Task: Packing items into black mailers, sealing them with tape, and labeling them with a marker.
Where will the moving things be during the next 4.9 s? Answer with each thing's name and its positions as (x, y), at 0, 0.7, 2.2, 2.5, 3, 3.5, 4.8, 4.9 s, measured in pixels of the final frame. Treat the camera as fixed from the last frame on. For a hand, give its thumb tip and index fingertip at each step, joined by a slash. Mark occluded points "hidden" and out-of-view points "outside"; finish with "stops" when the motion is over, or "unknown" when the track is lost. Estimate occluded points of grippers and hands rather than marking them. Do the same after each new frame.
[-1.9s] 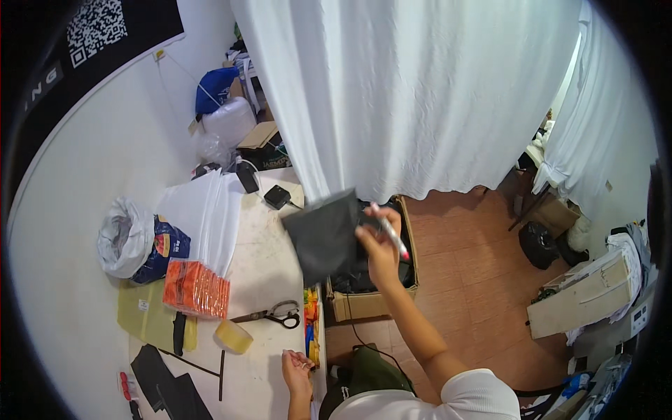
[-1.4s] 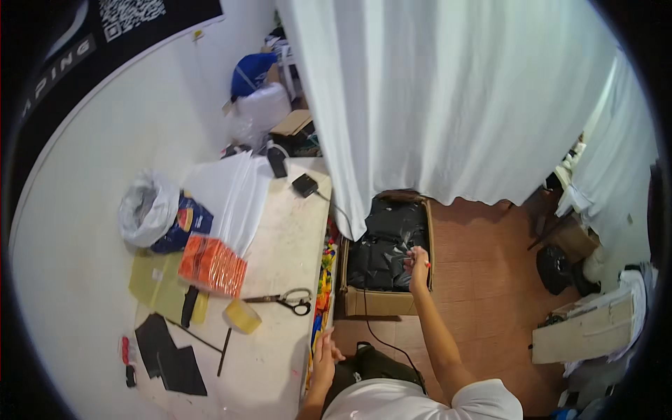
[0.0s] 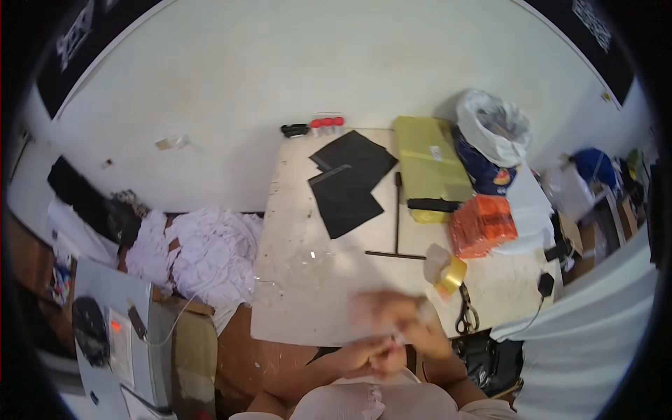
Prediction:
white marker with red cap: (397, 338) (300, 261) stops
black plastic mailer: (345, 203) (356, 200) (387, 226) (387, 277) (370, 306) (372, 309) (379, 305) (378, 305)
left hand: (383, 319)/(392, 330) (307, 280)/(297, 279) (328, 286)/(331, 279) (353, 290)/(352, 277) (394, 312)/(399, 295) (400, 289)/(402, 279) (344, 253)/(346, 238) (357, 260)/(360, 246)
right hand: (401, 314)/(375, 311) (383, 206)/(392, 205) (418, 234)/(412, 229) (410, 310)/(409, 303) (407, 303)/(404, 296) (403, 292)/(401, 289) (410, 279)/(413, 278) (410, 276)/(411, 275)

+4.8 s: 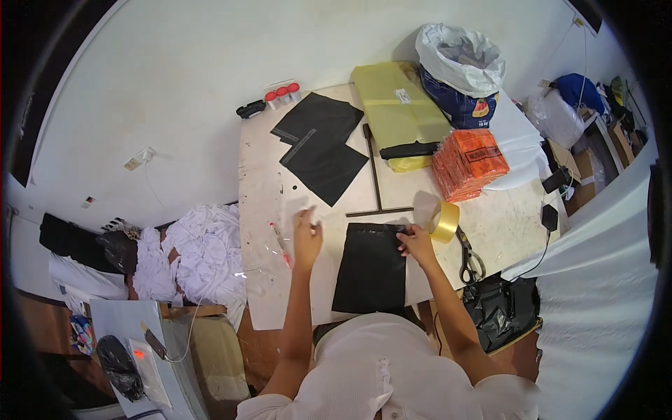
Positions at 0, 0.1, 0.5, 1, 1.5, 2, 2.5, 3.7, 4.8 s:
left hand: (320, 223)/(317, 208) (335, 227)/(334, 212) (340, 221)/(343, 221) (349, 232)/(348, 228) (347, 235)/(346, 232) (353, 249)/(354, 244) (355, 255)/(357, 249) (377, 267)/(378, 245) (373, 296)/(387, 278)
right hand: (397, 234)/(399, 232) (396, 231)/(397, 230) (400, 224)/(396, 222) (398, 229)/(395, 226) (403, 233)/(400, 230) (410, 244)/(407, 240) (411, 248)/(411, 243) (384, 268)/(389, 244) (507, 163)/(513, 166)

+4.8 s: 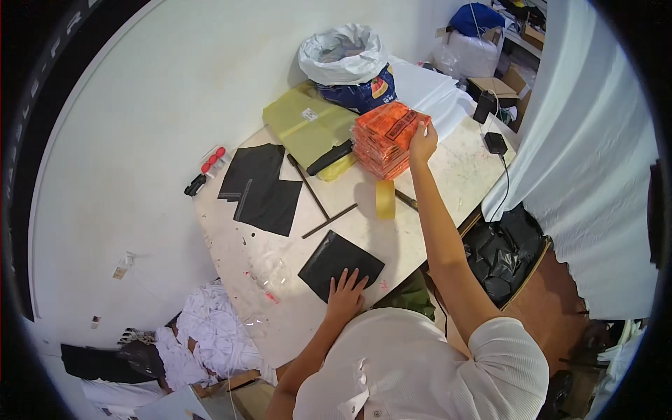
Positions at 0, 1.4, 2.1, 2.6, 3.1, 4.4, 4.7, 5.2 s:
black plastic mailer: (340, 267) (336, 257) (336, 253) (343, 258) (347, 266) (340, 267) (341, 260) (345, 254)
orange plastic packet: (399, 124) (407, 240) (407, 240) (407, 240) (407, 240) (388, 278) (378, 263) hidden
left hand: (361, 296)/(365, 275) (360, 276)/(355, 266) (363, 272)/(360, 254) (366, 274)/(362, 273) (367, 272)/(366, 270) (354, 264)/(349, 252) (355, 263)/(351, 252) (380, 281)/(384, 268)
right hand: (419, 121)/(429, 119) (368, 265)/(368, 271) (368, 255)/(370, 257) (366, 263)/(371, 272) (374, 266)/(377, 270) (404, 276)/(396, 268) (389, 268)/(380, 260) (378, 261)/(366, 258)

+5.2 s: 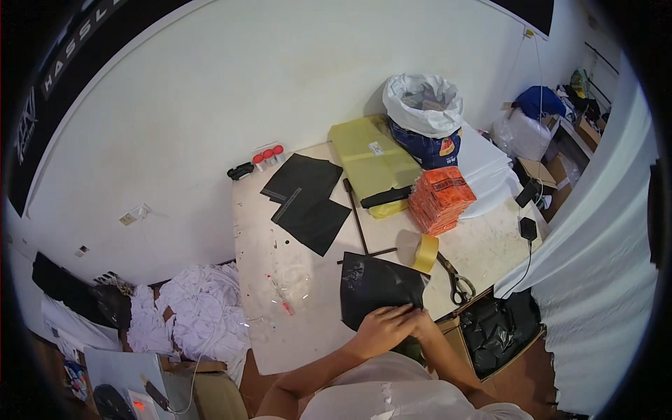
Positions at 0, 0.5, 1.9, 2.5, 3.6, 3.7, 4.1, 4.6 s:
black plastic mailer: (381, 291) (377, 273) (371, 263) (357, 252) (365, 308) (366, 308) (367, 311) (369, 319)
left hand: (410, 324)/(419, 313) (323, 242)/(342, 234) (329, 267)/(346, 256) (344, 281)/(345, 257) (342, 300)/(350, 301) (343, 300)/(351, 302) (344, 301)/(351, 304) (340, 311)/(342, 312)
right hand: (403, 305)/(393, 299) (402, 261)/(389, 255) (408, 242)/(396, 232) (379, 280)/(374, 268) (391, 299)/(386, 290) (388, 304)/(383, 300) (387, 299)/(384, 296) (392, 304)/(388, 304)

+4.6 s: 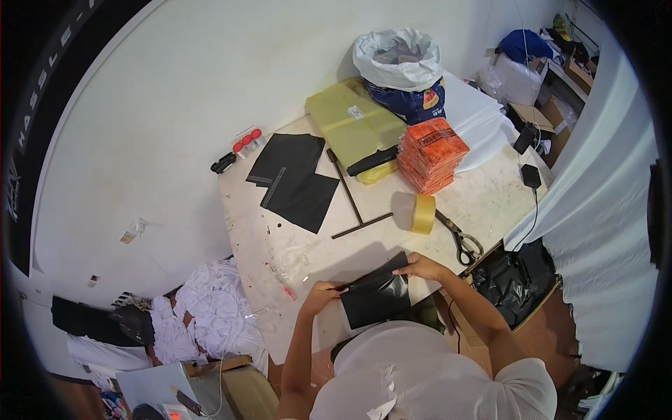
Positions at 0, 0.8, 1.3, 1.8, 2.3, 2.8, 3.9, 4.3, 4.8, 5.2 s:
black plastic mailer: (375, 292) (376, 299) (377, 298) (379, 299) (368, 279) (370, 271) (362, 258) stops
metal T-handle wrench: (349, 194) (349, 194) (349, 194) (349, 194) (349, 194) (349, 194) (359, 206) stops
left hand: (345, 288)/(347, 288) (342, 271)/(354, 275) (364, 286)/(352, 292) (363, 285)/(359, 286) (342, 276)/(333, 264) (368, 274)/(367, 257) (379, 266)/(377, 253) (373, 268)/(371, 255) (352, 282)/(348, 269) (287, 290)/(284, 283)
right hand: (397, 274)/(393, 273) (410, 276)/(393, 279) (420, 272)/(409, 268) (390, 282)/(395, 278) (395, 266)/(394, 262) (395, 259)/(392, 252) (365, 234)/(375, 233) (372, 222)/(373, 215) (422, 198)/(423, 199) (411, 206)/(412, 203)

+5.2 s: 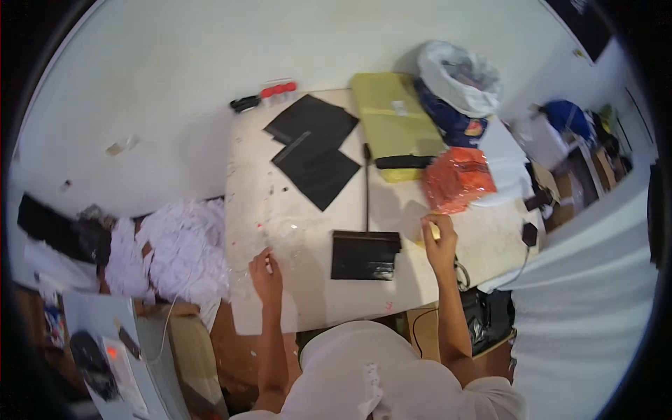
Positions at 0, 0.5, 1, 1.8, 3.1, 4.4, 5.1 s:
roll of yellowish packing tape: (429, 233) (429, 233) (418, 236) (419, 263) (421, 300) (430, 269) (430, 269)
left hand: (273, 260)/(271, 252) (354, 275)/(358, 269) (391, 277)/(393, 256) (404, 301)/(405, 290) (434, 267)/(435, 262) (480, 208)/(489, 194) (482, 206)/(489, 194)
right hand: (428, 222)/(430, 219) (475, 230)/(472, 227) (418, 263)/(421, 247) (423, 303)/(427, 272) (415, 310)/(411, 301) (471, 311)/(482, 291) (476, 303)/(486, 283)

